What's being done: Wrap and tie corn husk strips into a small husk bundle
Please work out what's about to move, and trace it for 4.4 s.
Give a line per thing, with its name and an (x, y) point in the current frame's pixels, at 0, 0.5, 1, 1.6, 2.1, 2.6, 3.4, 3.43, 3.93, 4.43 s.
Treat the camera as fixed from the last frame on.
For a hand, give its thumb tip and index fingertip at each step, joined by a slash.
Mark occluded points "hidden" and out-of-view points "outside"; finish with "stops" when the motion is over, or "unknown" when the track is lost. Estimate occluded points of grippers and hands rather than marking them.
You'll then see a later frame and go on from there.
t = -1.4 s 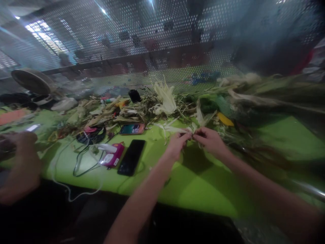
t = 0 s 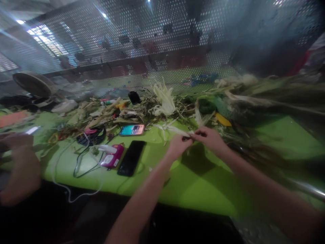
knotted corn husk strips: (190, 134) (189, 135) (189, 135) (184, 133) (183, 133) (190, 133) stops
left hand: (194, 140)/(194, 140) (193, 145)/(191, 148) (193, 141)/(191, 140) (189, 132)/(186, 133) (189, 133)/(185, 133) (193, 137)/(192, 135) (190, 136)/(188, 136) (190, 136)/(189, 136) (196, 139)/(193, 140) unknown
right hand: (192, 134)/(195, 137) (193, 139)/(195, 138) (194, 135)/(195, 133) (191, 143)/(185, 142) (189, 149)/(183, 150) (196, 131)/(196, 131) (194, 136)/(193, 130) (194, 136)/(193, 130) (194, 135)/(192, 131) (192, 133)/(193, 135)

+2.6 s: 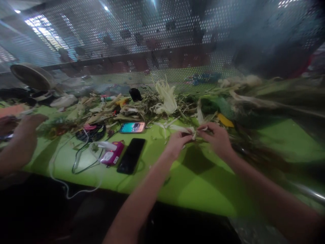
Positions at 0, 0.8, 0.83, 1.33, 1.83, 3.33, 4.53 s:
right hand: (199, 131)/(198, 131) (196, 136)/(196, 129) (196, 135)/(196, 129) (196, 135)/(194, 130) (194, 133)/(195, 135) (194, 139)/(196, 136) (197, 134)/(196, 134)

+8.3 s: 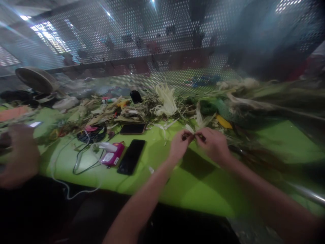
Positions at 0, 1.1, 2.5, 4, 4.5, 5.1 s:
knotted corn husk strips: (192, 131) (190, 131) (196, 130) (194, 131) (194, 136) (198, 136)
left hand: (194, 137)/(192, 137) (190, 135)/(187, 133) (195, 135)/(196, 135) (193, 135)/(195, 136) (197, 140)/(195, 143) (205, 148)/(202, 151)
right hand: (198, 136)/(197, 136) (195, 140)/(193, 140) (196, 132)/(198, 132) (199, 132)/(199, 132) (198, 131)/(203, 133) (197, 133)/(200, 135)

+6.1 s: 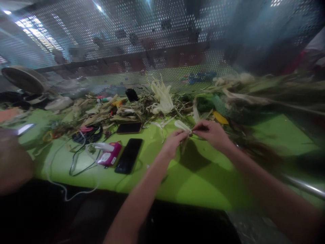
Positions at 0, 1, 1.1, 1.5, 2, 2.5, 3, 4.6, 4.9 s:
left hand: (189, 131)/(189, 134) (186, 127)/(183, 131) (185, 127)/(182, 131) (187, 128)/(186, 131) (190, 129)/(187, 136) (190, 130)/(188, 134) (192, 135)/(189, 131) (192, 135)/(193, 135) (196, 138)/(195, 139)
right hand: (193, 132)/(194, 131) (190, 135)/(193, 135) (190, 136)/(193, 136) (191, 128)/(193, 132) (195, 124)/(199, 129) (191, 131)/(194, 132) (191, 131)/(194, 133) (193, 129)/(194, 129) (191, 132)/(195, 131)

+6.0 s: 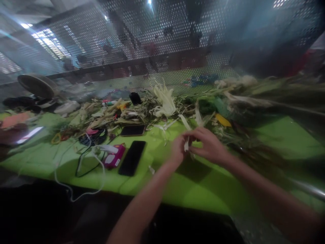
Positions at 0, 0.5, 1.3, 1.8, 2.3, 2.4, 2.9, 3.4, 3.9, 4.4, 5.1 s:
left hand: (192, 144)/(192, 142) (189, 133)/(187, 138) (188, 131)/(188, 136) (191, 135)/(190, 138) (195, 135)/(193, 137) (191, 133)/(190, 136) (190, 137)/(191, 139) (194, 144)/(194, 148) (196, 140)/(197, 142) (193, 141)/(193, 143) (192, 136)/(191, 136)
right hand: (190, 145)/(185, 138) (195, 140)/(194, 135) (198, 134)/(193, 134) (193, 136)/(192, 136) (196, 131)/(198, 133) (195, 132)/(196, 133) (194, 134)/(194, 133) (191, 139)/(195, 133) (194, 134)/(196, 134) (193, 138)/(190, 136) (194, 132)/(197, 132)

